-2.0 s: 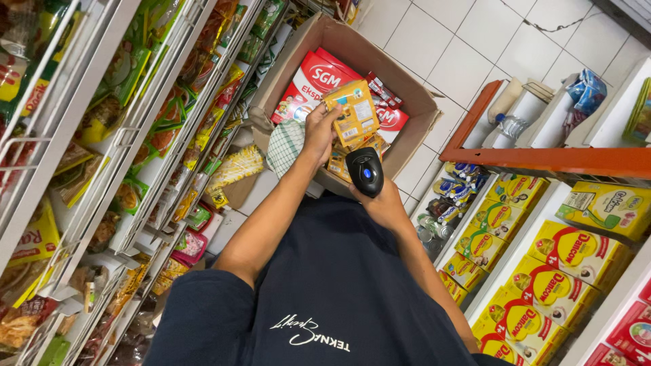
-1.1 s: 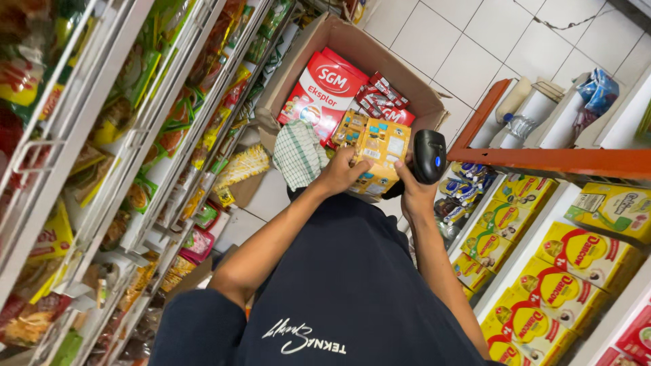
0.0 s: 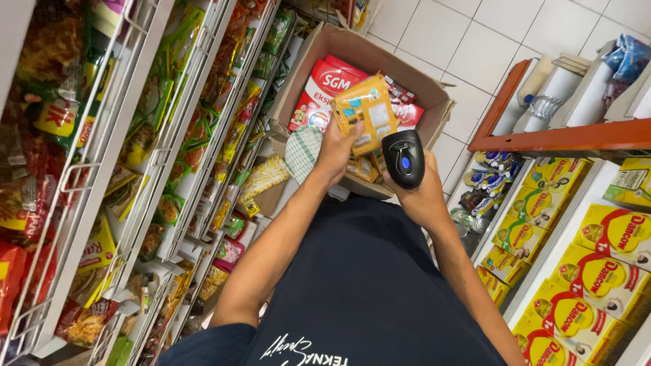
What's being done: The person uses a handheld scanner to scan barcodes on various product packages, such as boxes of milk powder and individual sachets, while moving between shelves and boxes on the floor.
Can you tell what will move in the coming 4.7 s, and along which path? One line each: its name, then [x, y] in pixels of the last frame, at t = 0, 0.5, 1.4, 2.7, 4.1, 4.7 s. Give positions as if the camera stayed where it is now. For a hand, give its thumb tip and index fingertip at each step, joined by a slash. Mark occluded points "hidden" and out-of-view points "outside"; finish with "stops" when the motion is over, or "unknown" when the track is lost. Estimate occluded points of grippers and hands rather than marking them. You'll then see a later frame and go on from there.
black handheld barcode scanner: [404, 159] [387, 172] [411, 153] [430, 140] [390, 184] [385, 169]
strip of yellow sachets: [364, 114] [355, 112] [364, 128] [383, 140] [367, 122] [369, 123]
left hand: [362, 122]/[357, 103] [344, 119]/[342, 99] [359, 138]/[357, 134] [365, 132]/[366, 109] [369, 131]/[362, 116] [367, 131]/[368, 120]
right hand: [384, 174]/[395, 153] [370, 189]/[378, 166] [404, 153]/[396, 157] [398, 154]/[409, 144] [378, 198]/[383, 195] [367, 181]/[372, 182]

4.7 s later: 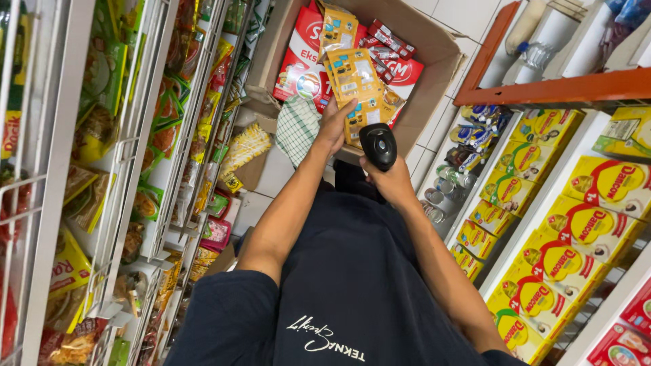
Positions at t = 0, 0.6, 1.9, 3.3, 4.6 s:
black handheld barcode scanner: [378, 146] [374, 141] [421, 133] [353, 151] [324, 134]
strip of yellow sachets: [357, 91] [362, 80] [374, 90] [334, 75] [277, 72]
left hand: [356, 101]/[355, 87] [364, 103]/[360, 83] [365, 139]/[372, 127] [332, 89]/[330, 65] [265, 84]/[269, 60]
right hand: [360, 161]/[366, 161] [354, 155]/[358, 154] [423, 125]/[399, 128] [339, 163]/[346, 162] [313, 154]/[321, 143]

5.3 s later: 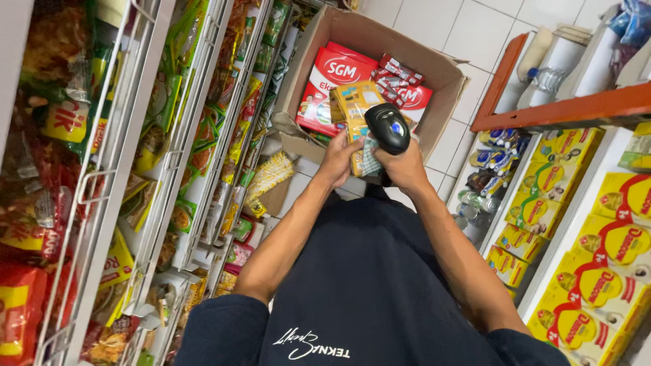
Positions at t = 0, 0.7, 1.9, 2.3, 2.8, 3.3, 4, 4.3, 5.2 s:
black handheld barcode scanner: [388, 128] [426, 79] [409, 119] [376, 148] [427, 122] [494, 134] [470, 132] [463, 130] [472, 144]
strip of yellow sachets: [358, 120] [354, 132] [337, 119] [334, 121] [387, 163] [407, 134] [414, 137] [416, 143] [414, 148]
green and white checkered cloth: [370, 159] [386, 111] [357, 149] [351, 144] [375, 121] [469, 121] [481, 122] stops
left hand: [364, 139]/[366, 125] [358, 151]/[359, 136] [351, 137]/[366, 126] [347, 149]/[355, 135] [377, 147]/[380, 142] [394, 135]/[402, 125] [403, 138]/[406, 129] [415, 145]/[411, 134] [424, 160]/[411, 148]
right hand: [373, 153]/[374, 138] [412, 103]/[401, 92] [386, 141]/[388, 123] [370, 156]/[372, 123] [406, 135]/[420, 128] [478, 141]/[499, 131] [450, 151]/[452, 140] [445, 151]/[448, 141] [463, 171]/[462, 168]

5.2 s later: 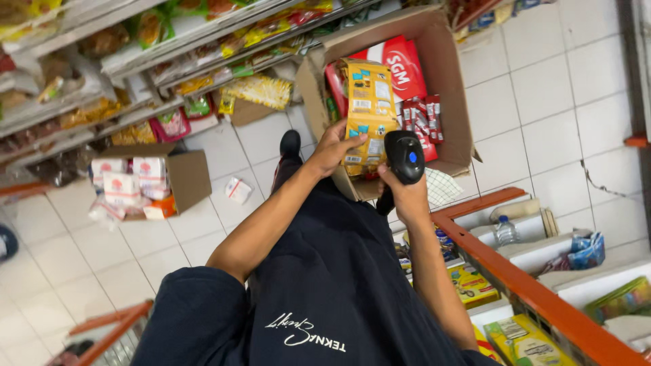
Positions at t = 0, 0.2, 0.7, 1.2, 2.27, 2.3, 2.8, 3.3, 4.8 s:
black handheld barcode scanner: [405, 157] [379, 154] [327, 152] [249, 153] [181, 158] [187, 153] [194, 105] [179, 116] [148, 108]
strip of yellow sachets: [369, 117] [353, 116] [291, 126] [222, 124] [154, 144] [155, 144] [173, 129] [170, 133] [146, 131]
small white tissue pack: [238, 190] [238, 190] [238, 190] [238, 190] [238, 190] [238, 190] [238, 190] [238, 190] [146, 136]
left hand: [366, 137]/[368, 120] [351, 146]/[354, 130] [288, 155]/[293, 138] [220, 145]/[230, 138] [168, 154]/[170, 143] [166, 154]/[168, 143] [173, 143]/[173, 136] [182, 165]/[179, 166] [130, 127]/[109, 138]
right hand: [377, 168]/[380, 167] [357, 171]/[359, 166] [300, 169]/[308, 155] [230, 174]/[239, 159] [170, 180]/[176, 176] [174, 175]/[181, 172] [184, 129]/[188, 118] [174, 133]/[178, 123] [147, 123]/[153, 116]

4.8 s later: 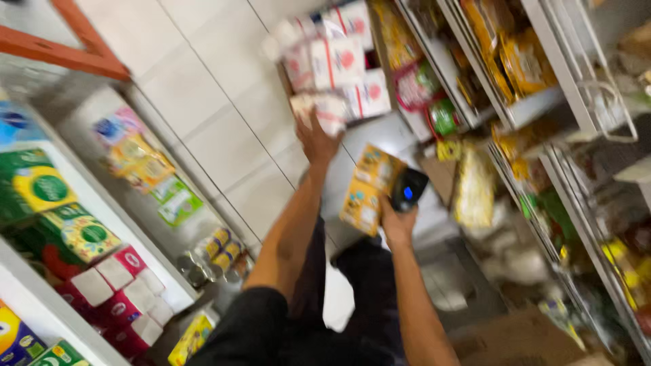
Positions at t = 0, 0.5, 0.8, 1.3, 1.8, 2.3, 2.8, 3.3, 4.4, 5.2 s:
black handheld barcode scanner: [408, 189] [427, 197] [453, 252] outside outside outside outside outside outside outside
strip of yellow sachets: [370, 189] [385, 194] [403, 248] outside outside outside outside outside outside outside
small white tissue pack: [324, 112] [336, 135] [316, 180] stops
left hand: [350, 135]/[318, 109] [351, 152]/[331, 137] [383, 214]/[398, 218] outside/[462, 328] outside outside outside outside outside/[474, 342] outside
right hand: [386, 197]/[396, 192] [396, 202]/[405, 194] [417, 256]/[431, 242] outside outside outside outside outside outside outside

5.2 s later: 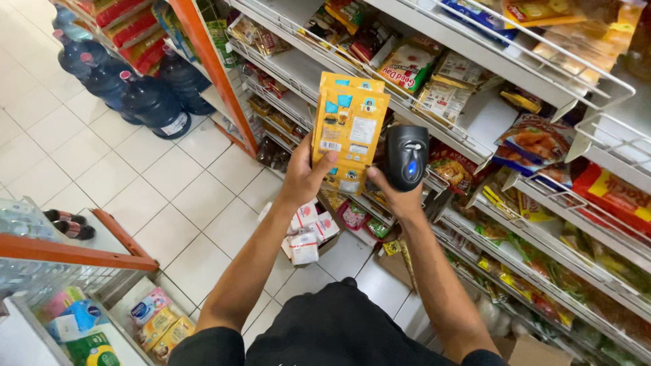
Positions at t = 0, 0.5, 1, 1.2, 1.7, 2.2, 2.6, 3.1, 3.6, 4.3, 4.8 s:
black handheld barcode scanner: [407, 157] [397, 90] [360, 5] outside outside outside outside outside outside outside [441, 132]
strip of yellow sachets: [349, 130] [289, 80] outside outside outside outside outside outside outside hidden hidden
left hand: [333, 156]/[335, 135] [283, 92]/[305, 71] outside outside outside outside outside outside outside outside [406, 99]/[409, 99]
right hand: [368, 174]/[380, 156] [365, 103]/[373, 83] [339, 10]/[340, 11] outside outside outside outside outside outside outside [425, 116]/[435, 115]

